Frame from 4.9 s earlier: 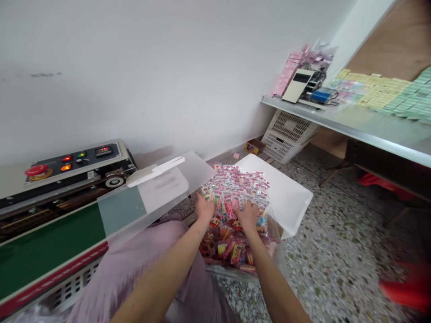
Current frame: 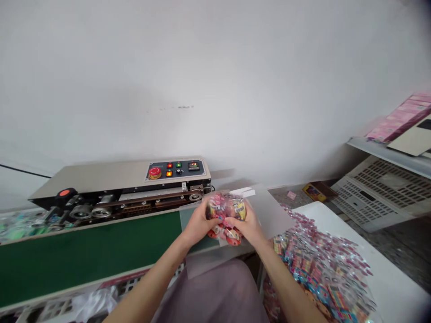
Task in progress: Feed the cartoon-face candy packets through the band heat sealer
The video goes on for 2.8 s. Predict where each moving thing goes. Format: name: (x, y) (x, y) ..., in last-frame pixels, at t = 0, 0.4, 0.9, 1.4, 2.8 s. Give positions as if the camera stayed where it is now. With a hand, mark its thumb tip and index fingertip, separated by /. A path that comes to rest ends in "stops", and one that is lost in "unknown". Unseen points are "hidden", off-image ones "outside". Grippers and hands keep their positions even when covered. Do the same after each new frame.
bunch of cartoon-face candy packets: (226, 218) (223, 214) (244, 216) (248, 217) (258, 215)
cartoon-face candy packet: hidden hidden hidden (220, 217) (135, 237)
left hand: (222, 218)/(219, 194) (223, 218)/(218, 199) (242, 222)/(238, 209) (221, 213)/(216, 196) (189, 246)/(190, 229)
right hand: (227, 216)/(230, 200) (223, 216)/(229, 199) (241, 214)/(246, 205) (246, 210)/(263, 193) (220, 201)/(221, 201)

